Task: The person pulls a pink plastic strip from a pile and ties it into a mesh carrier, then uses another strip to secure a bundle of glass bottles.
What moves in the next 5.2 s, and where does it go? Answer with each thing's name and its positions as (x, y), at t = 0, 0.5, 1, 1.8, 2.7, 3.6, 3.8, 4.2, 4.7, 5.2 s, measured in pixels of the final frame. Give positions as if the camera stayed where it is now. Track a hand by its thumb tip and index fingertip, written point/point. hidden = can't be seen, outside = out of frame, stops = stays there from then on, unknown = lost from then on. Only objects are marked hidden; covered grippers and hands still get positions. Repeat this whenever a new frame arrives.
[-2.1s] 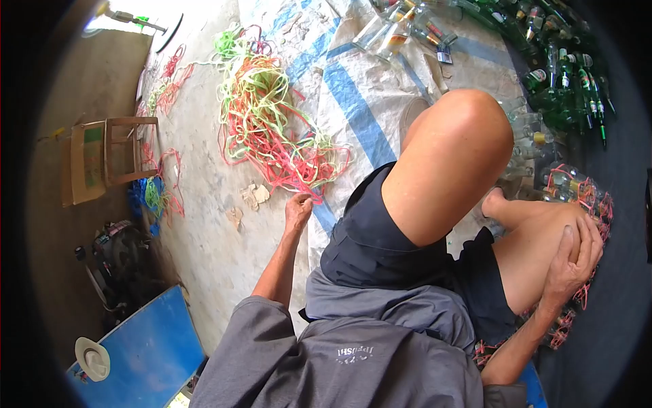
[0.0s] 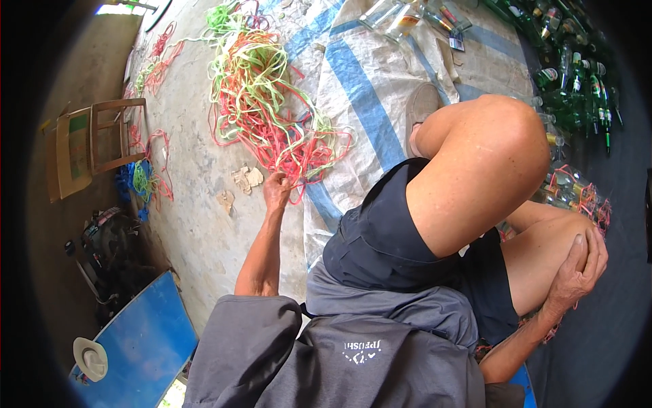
left hand: (286, 180)/(285, 176) (234, 198)/(236, 193) (233, 200)/(233, 197) (274, 182)/(271, 175) (288, 178)/(284, 171) (247, 125)/(242, 120) (246, 118)/(241, 113) (262, 112)/(263, 109) (255, 114)/(252, 104) (248, 123)/(243, 117)

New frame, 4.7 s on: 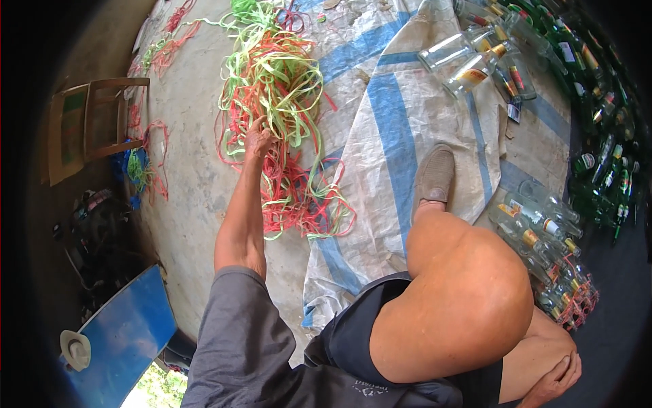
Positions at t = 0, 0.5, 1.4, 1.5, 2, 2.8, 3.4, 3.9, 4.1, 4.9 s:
pink plastic strip: hidden (251, 147) (182, 223) (190, 239) (351, 406) (418, 390) (468, 382) (453, 398) (464, 388) outside
left hand: (268, 132)/(266, 118) (260, 154)/(254, 141) (153, 255)/(145, 237) (155, 265)/(147, 245) outside (365, 370)/(372, 356) (374, 306)/(381, 295) (372, 293)/(372, 283) (361, 286)/(362, 280) (236, 223)/(235, 210)
right hand: (572, 353)/(573, 353) (571, 350)/(575, 347) (555, 364)/(564, 358) (555, 364)/(565, 359) outside (446, 405)/(447, 405) outside outside outside unknown

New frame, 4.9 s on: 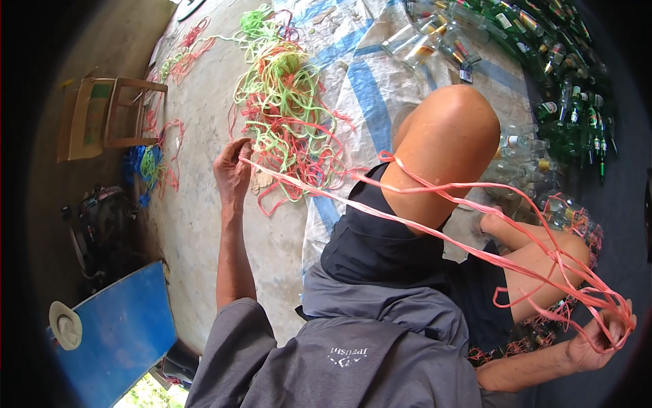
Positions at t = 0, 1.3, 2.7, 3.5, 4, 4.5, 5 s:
pink plastic strip: (489, 240) (469, 227) (559, 271) (548, 284) (546, 280) (544, 272) (544, 268)
left hand: (249, 146)/(249, 139) (196, 142)/(198, 131) (484, 339)/(505, 337) (545, 290)/(551, 281) (545, 278)/(545, 274) (541, 253)/(542, 254) (512, 216)/(515, 218)
right hand: (625, 330)/(629, 309) (611, 311)/(612, 306) (584, 316)/(585, 307) (549, 308)/(562, 300) (554, 302)/(579, 290) (552, 295)/(549, 286) (584, 325)/(586, 315)

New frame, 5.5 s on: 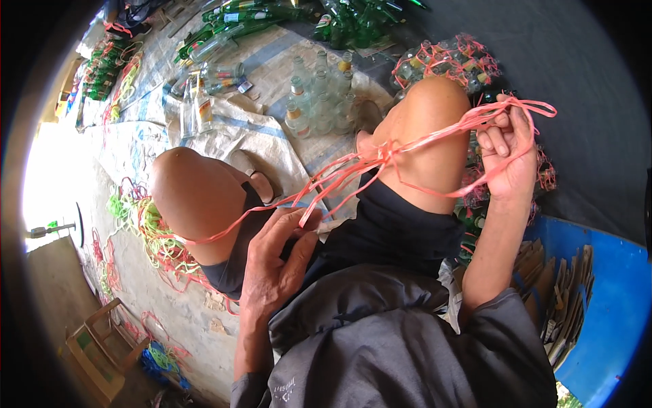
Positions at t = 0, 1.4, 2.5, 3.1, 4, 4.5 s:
pink plastic strip: (385, 155) (362, 160) (337, 168) (335, 169) (327, 171) (324, 174)
left hand: (309, 236)/(310, 213) (354, 165)/(363, 165) (327, 163)/(343, 168) (316, 165)/(340, 168) (321, 167)/(337, 166) (308, 165)/(326, 165)
right hand: (515, 109)/(500, 98) (384, 151)/(375, 156) (394, 174)/(394, 162) (358, 194)/(359, 195) (359, 188)/(358, 194) (354, 201)/(356, 207)

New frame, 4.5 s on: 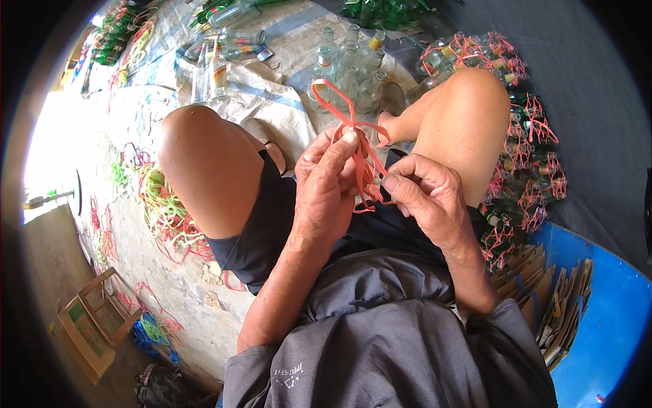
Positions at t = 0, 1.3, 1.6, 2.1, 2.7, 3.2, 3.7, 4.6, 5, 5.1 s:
pink plastic strip: (361, 149) (362, 155) (359, 157) (361, 166) (370, 162) (372, 166) (373, 168) (371, 176) (366, 174) (365, 174)
left hand: (346, 136)/(364, 139) (349, 139)/(365, 138) (338, 132)/(353, 124) (340, 138)/(351, 136) (366, 149)/(373, 143) (370, 159)/(374, 152) (368, 157)/(380, 149) (364, 155)/(375, 168) (357, 150)/(367, 157) (353, 147)/(364, 156)
right hand: (389, 181)/(389, 188) (389, 199)/(390, 204) (399, 215)/(401, 218) (413, 236)/(418, 234) (390, 166)/(386, 161) (395, 172)/(391, 175) (395, 185)/(392, 189) (400, 193)/(406, 201) (395, 197)/(400, 206) (394, 199)/(400, 208)

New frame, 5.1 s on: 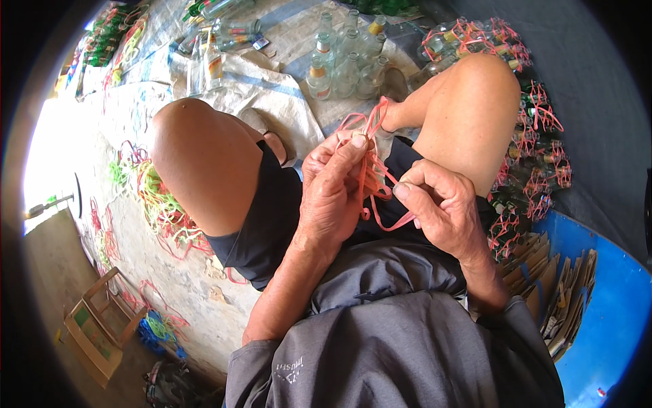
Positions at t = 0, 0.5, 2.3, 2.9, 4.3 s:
pink plastic strip: (371, 163) (362, 165) (377, 159) (386, 154) (390, 161)
left hand: (358, 135)/(370, 144) (333, 131)/(340, 144) (369, 157)/(379, 147) (376, 158)/(376, 153) (323, 132)/(334, 125)
right hand: (402, 189)/(408, 198) (418, 203)/(421, 215) (392, 145)/(386, 163) (408, 154)/(401, 160) (514, 175)/(498, 165)

